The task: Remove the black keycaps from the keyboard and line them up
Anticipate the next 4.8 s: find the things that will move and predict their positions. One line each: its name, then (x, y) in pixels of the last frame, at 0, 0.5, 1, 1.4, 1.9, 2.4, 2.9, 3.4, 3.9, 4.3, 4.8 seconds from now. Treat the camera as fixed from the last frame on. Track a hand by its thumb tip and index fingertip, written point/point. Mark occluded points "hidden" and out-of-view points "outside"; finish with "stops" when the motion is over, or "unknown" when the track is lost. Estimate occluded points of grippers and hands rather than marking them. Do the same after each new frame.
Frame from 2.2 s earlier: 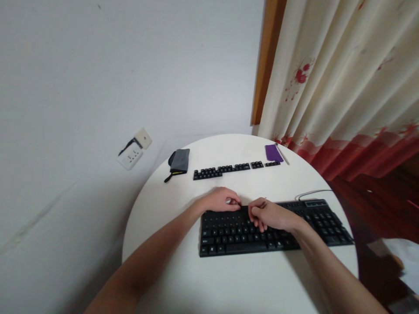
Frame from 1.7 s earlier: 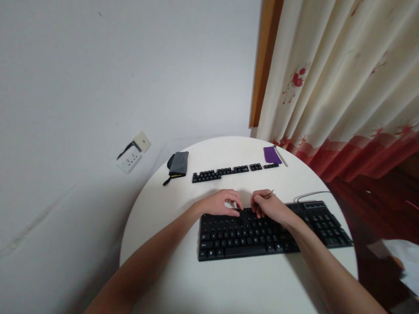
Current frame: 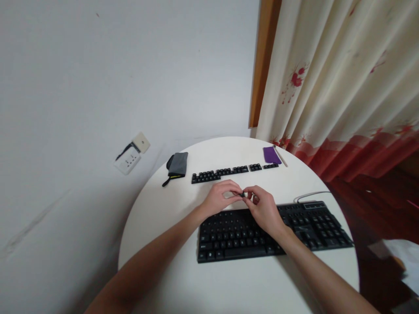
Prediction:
thin metal keycap puller: (253, 197) (259, 192) (258, 192) (258, 193) (257, 194) (262, 192) (258, 200) (257, 208) (258, 211) (259, 209) (265, 198)
black keycap: (242, 194) (237, 193) (225, 177) stops
left hand: (244, 199)/(243, 196) (237, 195)/(238, 194) (227, 178)/(227, 178) (225, 181)/(226, 179) (224, 179)/(224, 171) (224, 180)/(223, 171) (232, 189)/(234, 190) (243, 218)/(248, 213) (242, 216)/(245, 212) (244, 217)/(247, 213) (247, 200)/(251, 201)
right hand: (245, 198)/(242, 195) (252, 189)/(249, 195) (253, 189)/(249, 195) (251, 190)/(248, 196) (251, 192)/(248, 197) (255, 185)/(249, 195) (256, 186)/(253, 198) (255, 210)/(259, 216) (255, 218)/(256, 223) (254, 216)/(258, 219) (252, 195)/(256, 203)

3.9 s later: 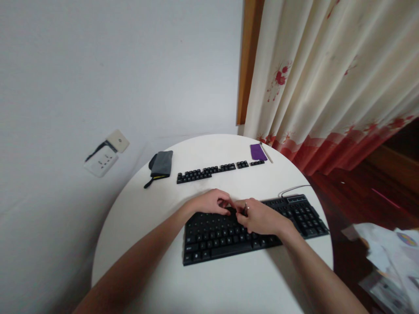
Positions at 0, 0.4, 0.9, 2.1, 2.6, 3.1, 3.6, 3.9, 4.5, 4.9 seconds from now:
thin metal keycap puller: (244, 208) (244, 207) (250, 196) (247, 191) (246, 191) (246, 191) (246, 191) (246, 191) (254, 197) (251, 199)
black keycap: hidden hidden (232, 203) (224, 183) (217, 174) (215, 175) stops
left hand: (229, 215)/(232, 211) (230, 216)/(234, 211) (233, 199)/(238, 199) (226, 185)/(227, 183) (219, 176)/(220, 174) (217, 179)/(216, 175) (215, 177)/(216, 167) (214, 177)/(215, 167) (233, 208)/(236, 204) (231, 208)/(236, 204)
right hand: (240, 216)/(242, 221) (240, 214)/(244, 216) (237, 193)/(242, 201) (239, 189)/(240, 194) (239, 188)/(240, 194) (239, 187)/(240, 194) (238, 188)/(240, 194) (239, 187)/(241, 194) (247, 196)/(248, 203) (244, 205)/(247, 210)

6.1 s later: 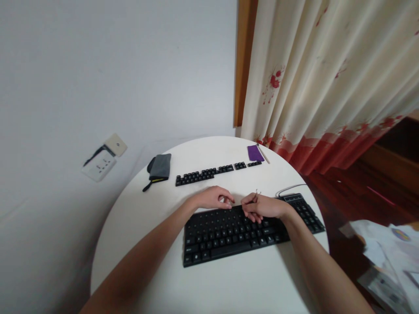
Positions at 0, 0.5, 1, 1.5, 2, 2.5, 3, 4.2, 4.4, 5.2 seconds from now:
thin metal keycap puller: (251, 201) (251, 191) (248, 191) (252, 189) (253, 189) (256, 189) (256, 189) (250, 203) stops
black keycap: hidden (233, 195) (232, 194) (230, 184) (219, 177) (216, 176) stops
left hand: (230, 209)/(234, 204) (233, 197)/(239, 193) (234, 202)/(233, 193) (231, 186)/(231, 183) (222, 179)/(222, 178) (219, 180)/(219, 173) (217, 178)/(217, 169) (239, 204)/(241, 207) stops
right hand: (245, 211)/(248, 217) (238, 186)/(241, 197) (236, 187)/(236, 198) (240, 185)/(240, 192) (240, 184)/(240, 192) (240, 182)/(240, 191) (240, 182)/(240, 191) (247, 204)/(252, 214) (249, 206)/(253, 214) (246, 211)/(253, 220)

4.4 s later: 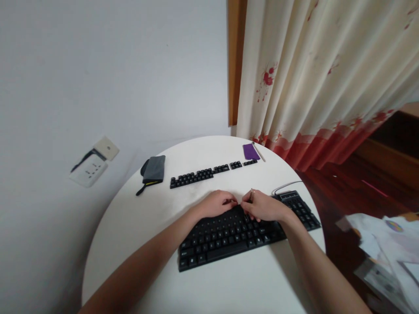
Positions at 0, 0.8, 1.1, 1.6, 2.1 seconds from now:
thin metal keycap puller: (247, 201) (248, 205) (253, 197) (252, 187) (248, 189)
left hand: (235, 204)/(237, 206) (234, 204)/(237, 206) (235, 204)/(236, 207) (235, 195)/(237, 190) (235, 196)/(235, 194)
right hand: (245, 206)/(249, 215) (242, 211)/(249, 220) (243, 204)/(249, 214) (238, 183)/(238, 194) (236, 183)/(236, 194)

